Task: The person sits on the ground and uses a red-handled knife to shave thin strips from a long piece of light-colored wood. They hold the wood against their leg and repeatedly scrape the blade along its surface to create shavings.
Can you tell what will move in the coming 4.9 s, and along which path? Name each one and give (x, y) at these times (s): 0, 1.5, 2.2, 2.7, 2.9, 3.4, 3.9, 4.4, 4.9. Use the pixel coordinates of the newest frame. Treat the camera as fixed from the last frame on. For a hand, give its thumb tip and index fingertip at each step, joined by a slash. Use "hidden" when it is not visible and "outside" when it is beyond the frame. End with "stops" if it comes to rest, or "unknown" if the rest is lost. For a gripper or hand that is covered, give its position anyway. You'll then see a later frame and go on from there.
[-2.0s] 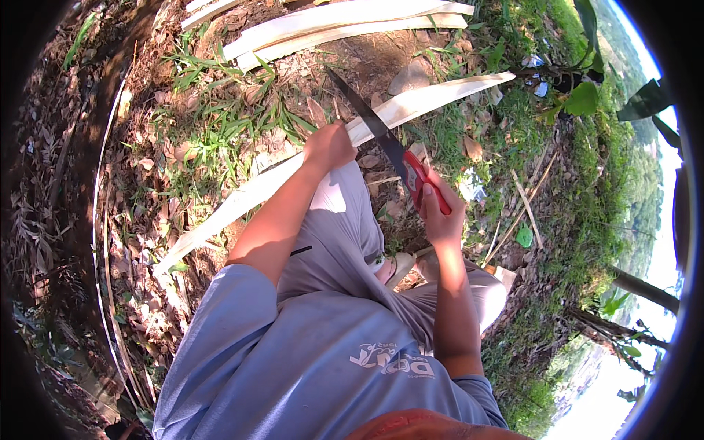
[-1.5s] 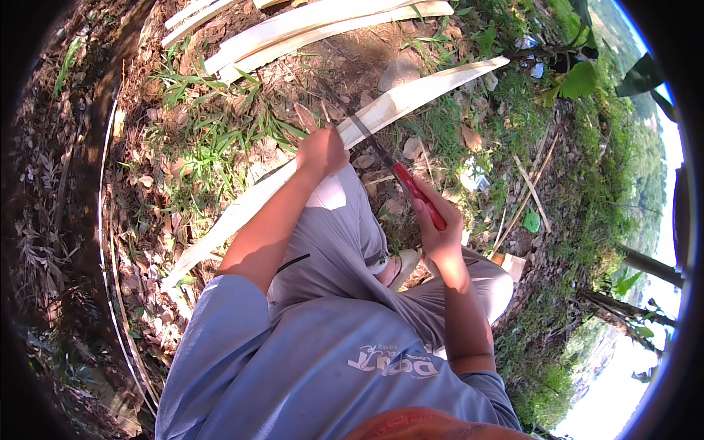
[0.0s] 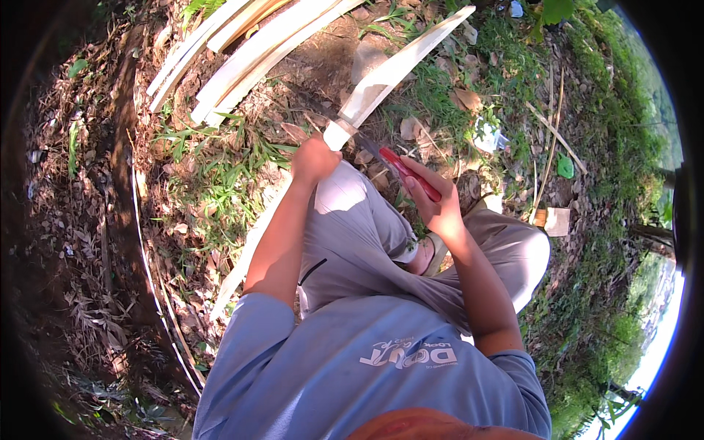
red-handled hand saw: (372, 148) (399, 179) (394, 173) (370, 153) (361, 148) (355, 148) (330, 160) (316, 160) (373, 201)
long pale wooden slat with a knot: (311, 162) (314, 159) (316, 163) (314, 156) (309, 156) (310, 155) (300, 156) (292, 152) (290, 153)
left hand: (334, 154)/(318, 143) (339, 156)/(328, 149) (340, 154)/(332, 151) (337, 153)/(329, 144) (334, 144)/(323, 131) (333, 145)/(321, 142) (318, 143)/(304, 139) (296, 148)/(292, 145) (306, 144)/(294, 145)
right hand: (411, 185)/(408, 164) (451, 230)/(451, 207) (443, 220)/(442, 198) (406, 186)/(405, 164) (398, 183)/(397, 161) (386, 183)/(385, 161) (355, 199)/(353, 172) (332, 210)/(326, 176) (391, 251)/(385, 219)

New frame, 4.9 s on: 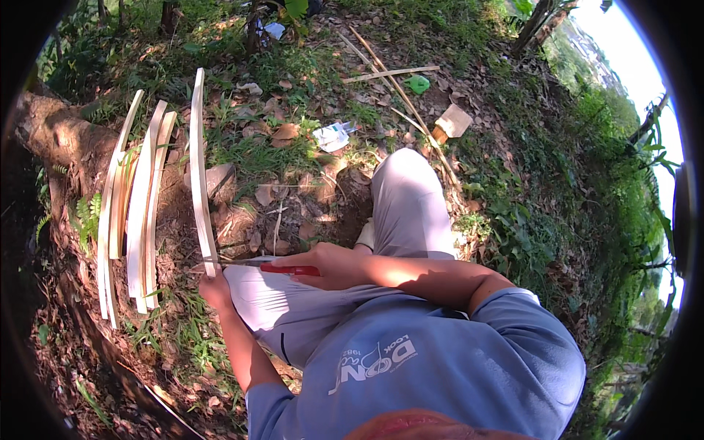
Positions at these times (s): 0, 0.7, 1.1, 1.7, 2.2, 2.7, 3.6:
red-handled hand saw: (251, 263) (269, 258) (272, 263) (211, 241) (240, 236) (237, 235) (243, 232)
long pale wooden slat with a knot: (215, 282) (222, 284) (231, 283) (233, 279) (229, 284) (233, 281) (240, 285)
left hand: (218, 266)/(213, 274) (230, 262)/(227, 279) (235, 260)/(228, 268) (241, 255)/(234, 267) (239, 257)/(231, 272) (242, 255)/(234, 269) (241, 251)/(236, 258)
right hand: (297, 282)/(270, 266) (342, 270)/(319, 249) (337, 270)/(317, 252) (252, 233)/(240, 219) (281, 220)/(266, 213) (274, 222)/(262, 215) (283, 205)/(272, 200)

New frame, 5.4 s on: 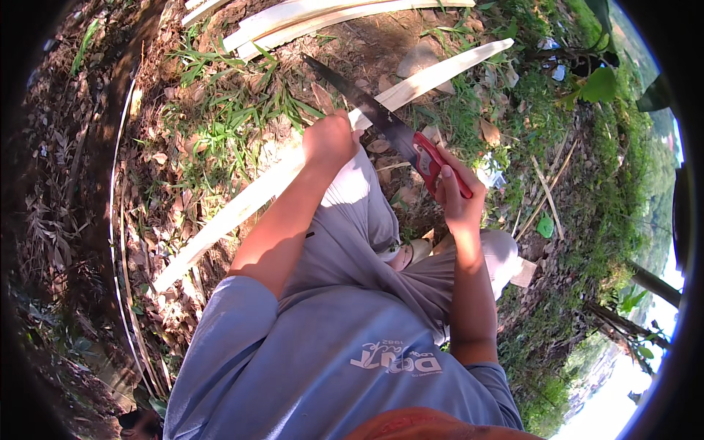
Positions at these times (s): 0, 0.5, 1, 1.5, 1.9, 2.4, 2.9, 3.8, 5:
red-handled hand saw: (392, 129) (419, 182) (406, 162) (375, 120) (388, 150) (412, 161) (460, 157) (423, 193) (419, 216)
long pale wooden slat with a knot: (324, 142) (323, 141) (324, 141) (323, 137) (319, 140) (318, 135) (323, 141) (327, 142) (323, 157)
left hand: (359, 134)/(337, 129) (357, 136)/(337, 130) (358, 133)/(339, 128) (358, 133)/(339, 125) (360, 130)/(336, 125) (358, 129)/(343, 117) (354, 137)/(339, 129) (352, 147)/(341, 139) (347, 156)/(346, 140)
right hand: (439, 175)/(437, 157) (468, 247)/(470, 222) (451, 218)/(451, 197) (413, 165)/(414, 145) (422, 198)/(424, 175) (454, 211)/(457, 189) (500, 264)/(505, 233) (442, 263)/(453, 240) (437, 279)/(447, 260)

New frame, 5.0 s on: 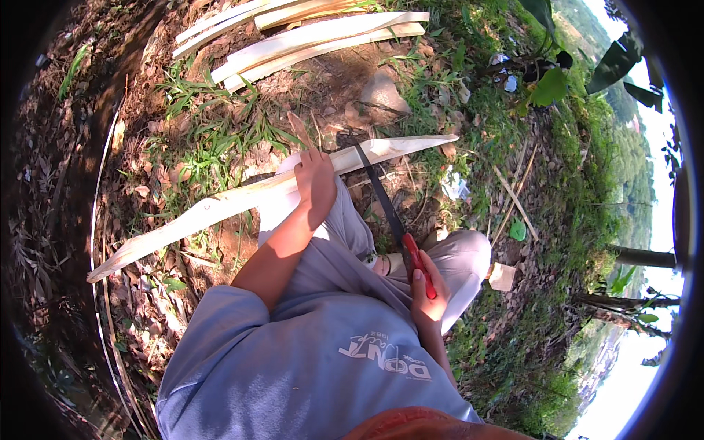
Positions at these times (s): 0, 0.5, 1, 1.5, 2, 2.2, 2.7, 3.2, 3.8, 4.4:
red-handled hand saw: (392, 217) (393, 217) (393, 213) (389, 215) (387, 215) (405, 213) (409, 214) (377, 199) (434, 231) (487, 258)
long pale wooden slat with a knot: (300, 177) (292, 174) (297, 176) (292, 175) (285, 180) (280, 179) (257, 184) (257, 189) (255, 160) (268, 108)
left hand: (322, 175)/(320, 160) (312, 179)/(280, 157) (303, 185)/(263, 176) (299, 181)/(267, 190) (300, 186)/(269, 196) (294, 187)/(265, 200) (268, 188)/(252, 205) (270, 193)/(244, 206) (244, 191)/(232, 196) (264, 125)/(245, 97)
right hand: (417, 271)/(423, 253) (409, 268)/(418, 250) (406, 266)/(416, 247) (404, 264)/(413, 243) (408, 265)/(414, 245) (426, 275)/(434, 254) (432, 279)/(439, 257) (414, 265)/(420, 242) (431, 281)/(442, 263) (480, 300)/(487, 289)

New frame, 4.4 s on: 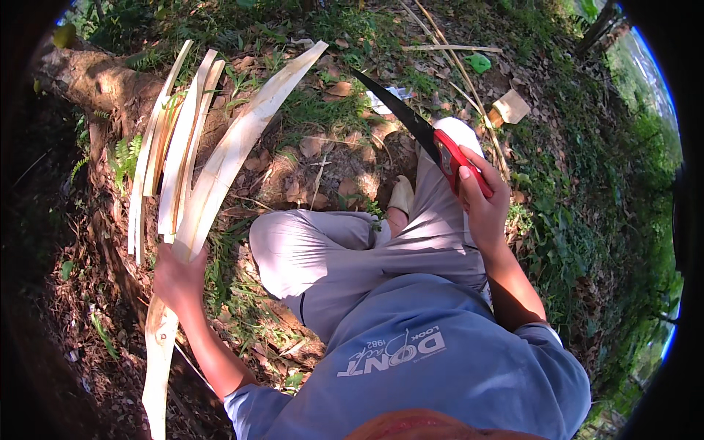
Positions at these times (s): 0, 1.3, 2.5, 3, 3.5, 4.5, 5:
red-handled hand saw: (425, 134) (462, 87) (399, 120) (375, 145) (364, 159) (342, 186) (322, 197)
long pale wooden slat with a knot: (189, 242) (241, 85) (235, 188) (258, 264) (280, 269) (276, 289) (269, 268)
left hand: (199, 251)/(173, 254) (274, 102)/(268, 81) (277, 205)/(252, 189) (281, 271)/(255, 268) (283, 288)/(266, 278) (288, 309)/(259, 303) (284, 273)/(261, 272)
right hand: (463, 171)/(461, 154) (492, 119)/(492, 106) (430, 148)/(429, 132) (413, 170)/(410, 155) (397, 179)/(393, 162) (377, 206)/(372, 186) (357, 220)/(352, 203)

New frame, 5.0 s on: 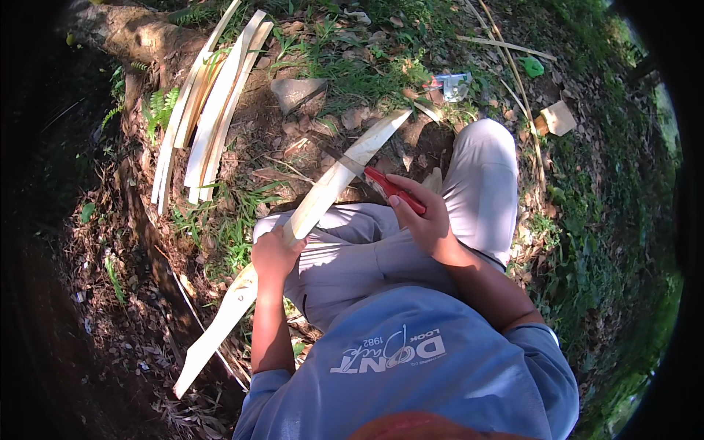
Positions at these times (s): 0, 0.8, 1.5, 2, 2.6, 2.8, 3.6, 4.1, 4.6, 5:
red-handled hand saw: (361, 170) (363, 201) (358, 190) (341, 182) (352, 185) (378, 189) (358, 177) (358, 178) (364, 185) (351, 179)
long pale wooden slat with a knot: (292, 233) (284, 231) (296, 227) (293, 229) (293, 229) (294, 228) (295, 217) stops
left hand: (306, 241)/(284, 236) (311, 225)/(290, 213) (322, 215)/(307, 206) (319, 216)/(307, 205) (317, 216)/(307, 207) (316, 216)/(307, 208) (314, 221)/(300, 211) stops
right hand: (392, 201)/(389, 182) (412, 219)/(406, 201) (402, 202)/(398, 190) (382, 191)/(377, 180) (399, 191)/(392, 182) (433, 193)/(424, 184) (400, 202)/(391, 183) (402, 202)/(391, 183) (406, 195)/(398, 187) (396, 194)/(388, 182)

